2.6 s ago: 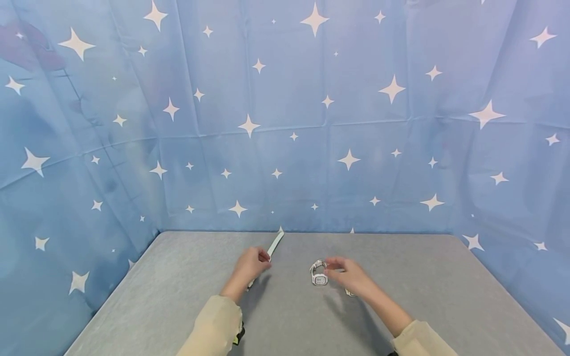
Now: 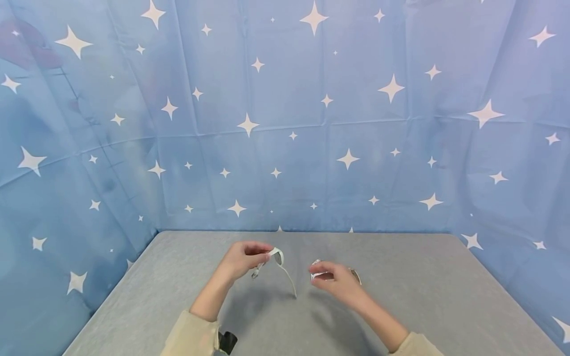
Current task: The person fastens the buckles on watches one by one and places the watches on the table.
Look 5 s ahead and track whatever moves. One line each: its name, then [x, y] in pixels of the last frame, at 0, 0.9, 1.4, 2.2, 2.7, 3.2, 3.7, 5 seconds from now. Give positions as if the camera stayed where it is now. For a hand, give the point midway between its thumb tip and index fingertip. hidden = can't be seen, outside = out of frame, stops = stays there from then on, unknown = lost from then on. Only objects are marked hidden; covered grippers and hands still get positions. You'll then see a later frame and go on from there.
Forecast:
mint green watch: [277, 256] [294, 263] [296, 268] [300, 276] [296, 273] [301, 269] [306, 272] [311, 278]
left hand: [278, 253] [294, 260] [291, 263] [286, 264] [280, 262] [286, 263] [292, 262] [291, 254]
right hand: [317, 278] [302, 285] [309, 286] [322, 288] [328, 283] [329, 272] [332, 261] [332, 261]

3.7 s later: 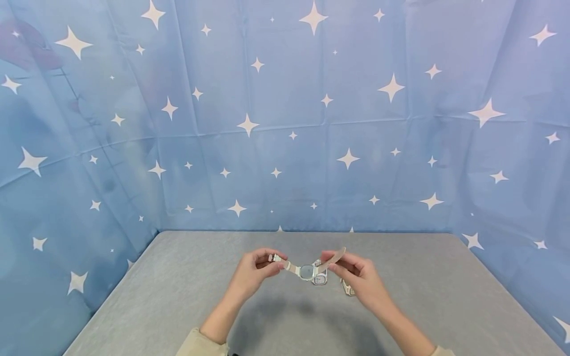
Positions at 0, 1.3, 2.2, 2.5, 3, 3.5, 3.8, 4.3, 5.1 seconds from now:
mint green watch: [305, 272] [311, 277] [313, 276] [314, 277] [316, 280] [318, 282] [319, 284] stops
left hand: [292, 262] [291, 253] [298, 254] [300, 257] [304, 260] [309, 263] [312, 265] [315, 268] [318, 271]
right hand: [332, 261] [332, 261] [328, 267] [328, 269] [327, 273] [327, 275] stops

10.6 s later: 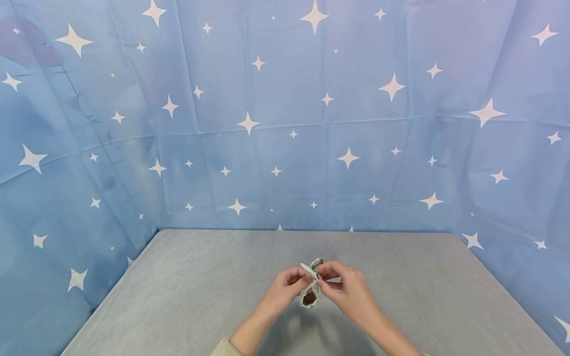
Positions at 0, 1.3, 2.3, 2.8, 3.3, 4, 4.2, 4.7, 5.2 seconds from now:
left hand: [320, 280] [320, 287] [320, 289] [317, 291] [315, 293] stops

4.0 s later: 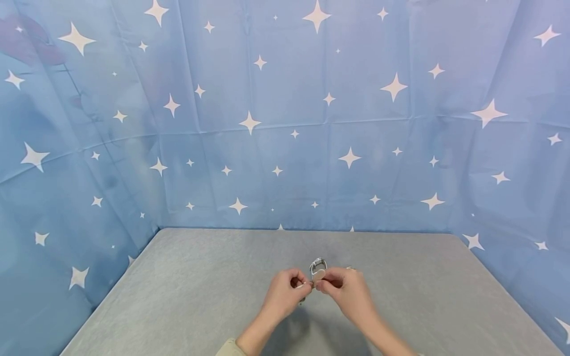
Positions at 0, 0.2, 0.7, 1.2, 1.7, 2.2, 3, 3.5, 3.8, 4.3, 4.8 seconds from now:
right hand: [322, 285] [322, 284] [318, 286] [321, 283] [323, 284] [321, 283] [320, 282] [321, 280] [322, 281] [325, 278] [326, 269]

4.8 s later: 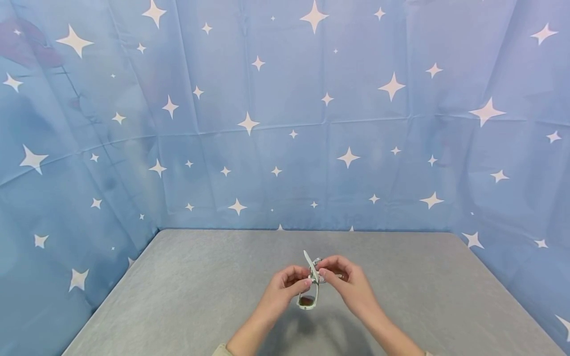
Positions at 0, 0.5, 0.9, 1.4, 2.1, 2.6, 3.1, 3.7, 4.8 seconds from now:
right hand: [326, 268] [321, 269] [323, 270] [324, 271] [324, 276] [325, 279] [326, 281] [326, 285] [319, 288]

